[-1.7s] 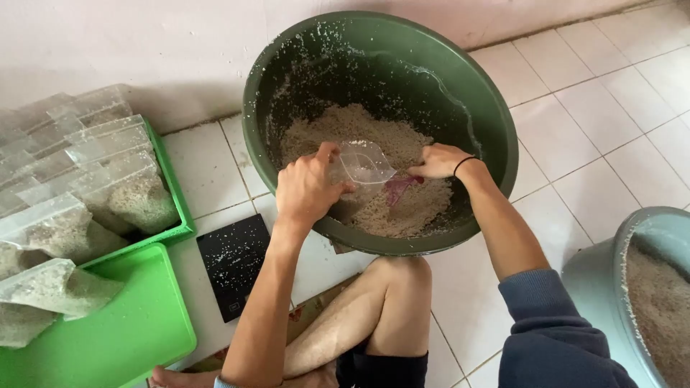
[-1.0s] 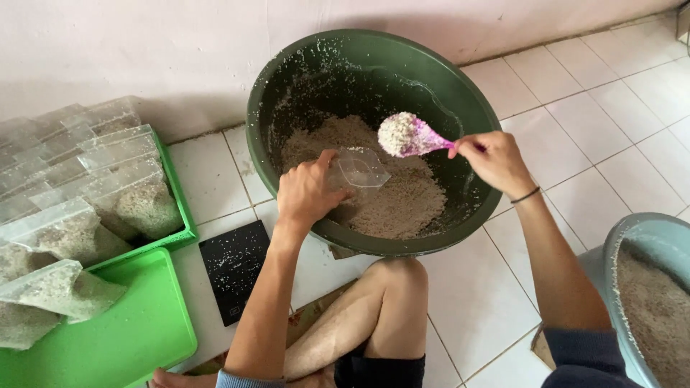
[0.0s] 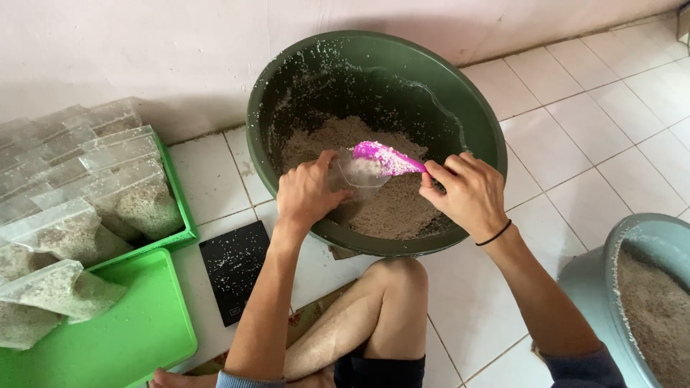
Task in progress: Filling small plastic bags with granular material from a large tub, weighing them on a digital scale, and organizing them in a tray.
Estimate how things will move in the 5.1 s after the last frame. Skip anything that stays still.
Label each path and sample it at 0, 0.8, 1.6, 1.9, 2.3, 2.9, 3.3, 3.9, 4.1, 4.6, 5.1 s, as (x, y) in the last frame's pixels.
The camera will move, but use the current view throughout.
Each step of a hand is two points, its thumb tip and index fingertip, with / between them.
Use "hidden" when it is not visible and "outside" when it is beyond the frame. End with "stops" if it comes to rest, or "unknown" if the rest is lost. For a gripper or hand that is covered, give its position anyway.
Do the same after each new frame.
small clear zip bag of granules: (355, 182) (355, 183) (352, 194) (347, 196) (338, 146) (191, 233) (226, 259) (237, 255) (220, 250) (206, 252) (196, 252)
pink plastic scoop: (395, 161) (414, 200) stops
left hand: (349, 194)/(331, 159) (321, 186)/(336, 161) (325, 188)/(323, 191) (315, 198)/(316, 201) (280, 140)/(298, 141) (144, 235)/(150, 235) (201, 266)/(201, 269) (203, 259)/(211, 265) (194, 259)/(203, 263) (180, 268)/(187, 267) (171, 263)/(174, 266)
right hand: (428, 173)/(431, 172) (419, 198)/(421, 188) (382, 189)/(381, 192) (380, 192)/(382, 197) (373, 129)/(375, 134) (227, 209)/(232, 209) (249, 239)/(248, 240) (275, 248)/(271, 234) (279, 278)/(285, 246) (277, 291)/(278, 250) (276, 290)/(275, 250)

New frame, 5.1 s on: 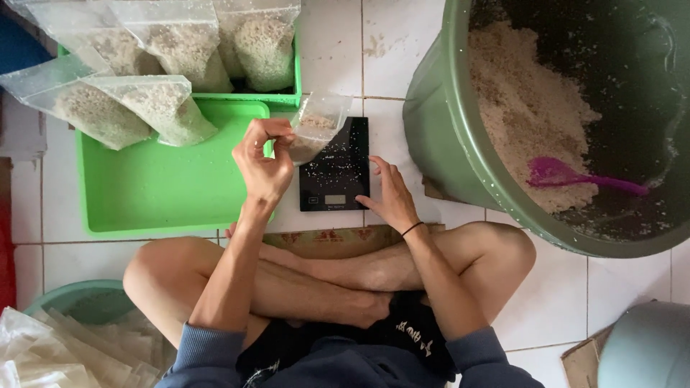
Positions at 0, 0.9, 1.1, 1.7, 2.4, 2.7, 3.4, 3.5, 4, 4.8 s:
small clear zip bag of granules: (315, 129) (308, 124) (308, 125) (349, 146) stops
left hand: (284, 129)/(290, 136) (278, 125)/(284, 135) (280, 126)/(284, 136) (314, 147)/(328, 153) (318, 143)/(321, 149) (315, 142)/(316, 150) (315, 146)/(324, 144) (311, 145)/(323, 140) (291, 153)/(305, 142) (314, 167)/(305, 115)
right hand: (357, 198)/(372, 158) (360, 189)/(368, 157) (360, 189)/(367, 158) (373, 147)/(373, 125) (376, 145)/(376, 144) (374, 144)/(371, 143) (374, 160)/(373, 141) (376, 160)/(373, 139) (377, 157)/(372, 140) (374, 154)/(378, 135)

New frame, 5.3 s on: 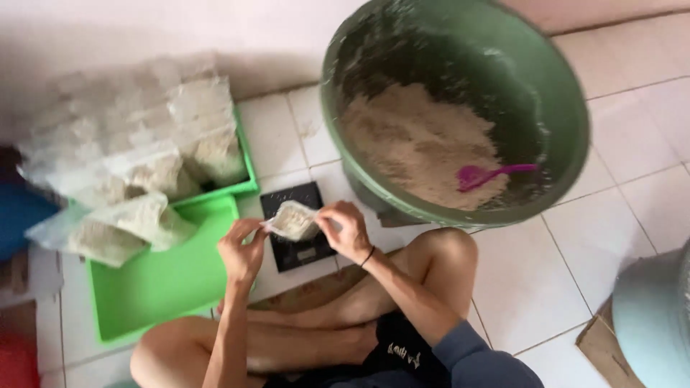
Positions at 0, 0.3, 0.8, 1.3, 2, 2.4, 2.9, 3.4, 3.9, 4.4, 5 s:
small clear zip bag of granules: (293, 221) (312, 209) (437, 134) (421, 167) (421, 159) stops
pink plastic scoop: (485, 176) (485, 176) (485, 176) (485, 176) (472, 123) (495, 101) (444, 141) (443, 148) (448, 144) (458, 138) (513, 94)
left hand: (269, 226)/(266, 227) (277, 192)/(269, 198) (397, 115)/(402, 117) (400, 152)/(398, 150) stops
right hand: (317, 217)/(318, 218) (347, 215)/(348, 214) (477, 134)/(479, 132) (446, 170)/(441, 164) (492, 133)/(500, 134) (533, 111)/(534, 107) (471, 140)/(480, 139) (469, 136)/(471, 142) (487, 124)/(478, 133) (498, 123)/(489, 129) (541, 113)/(542, 107)

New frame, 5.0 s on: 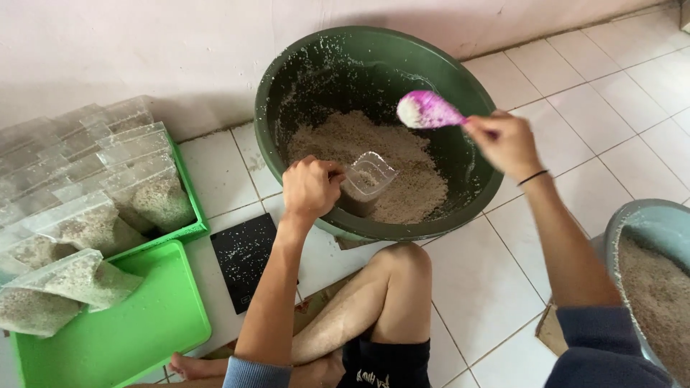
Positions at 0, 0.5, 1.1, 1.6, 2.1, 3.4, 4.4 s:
small clear zip bag of granules: (364, 183) (366, 184) (363, 164) (230, 164) (219, 255) (254, 250) (245, 247)
pink plastic scoop: (437, 113) (403, 185) stops
left hand: (343, 175)/(339, 174) (342, 175)/(339, 176) (335, 161)/(339, 158) (173, 140)/(184, 139) (200, 260)/(202, 256) (227, 282)/(225, 261) (263, 275)/(225, 223)
right hand: (462, 128)/(463, 123) (393, 189)/(390, 170) (379, 161)/(382, 157) (292, 114)/(300, 112) (248, 239)/(246, 239) (285, 240)/(272, 231) (269, 264)/(257, 224)

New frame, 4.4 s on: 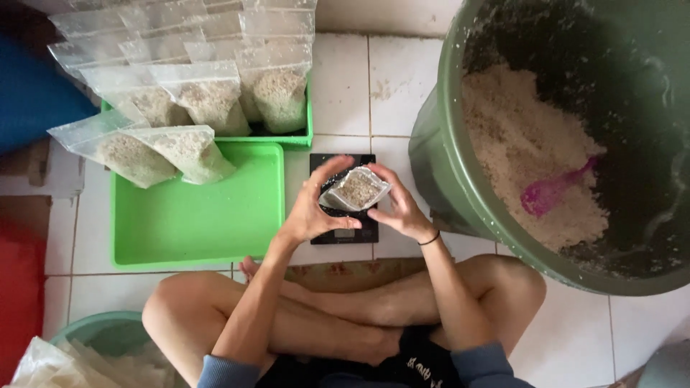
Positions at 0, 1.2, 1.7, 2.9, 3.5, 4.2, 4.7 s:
left hand: (363, 228)/(345, 155) (354, 197)/(348, 186) (333, 188)/(328, 184) (341, 193)/(338, 188) (349, 190)/(344, 185) stops
right hand: (366, 215)/(370, 166) (361, 189)/(363, 183) (365, 185)/(367, 180) (359, 193)/(362, 185) stops

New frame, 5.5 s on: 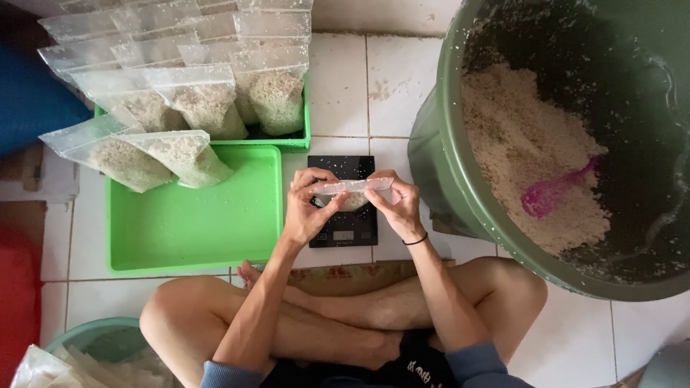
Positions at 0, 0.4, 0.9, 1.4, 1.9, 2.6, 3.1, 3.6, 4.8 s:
small clear zip bag of granules: (349, 196) (350, 196) (350, 195) (350, 194) (348, 194) (348, 194) (346, 196) (341, 200) (235, 155)
left hand: (347, 194)/(342, 190) (346, 194)/(342, 190) (343, 194)/(339, 188) (325, 192)/(322, 190) (335, 192)/(330, 185) (340, 194)/(336, 189) (347, 196)/(341, 191) (350, 223)/(330, 175) (256, 177)/(226, 173)
right hand: (363, 192)/(365, 186) (370, 188)/(372, 183) (375, 187)/(378, 185) (374, 187)/(378, 187) (375, 187)/(380, 187) (361, 191)/(365, 186) (355, 194)/(358, 189) (352, 201)/(354, 200) (401, 202)/(399, 192)

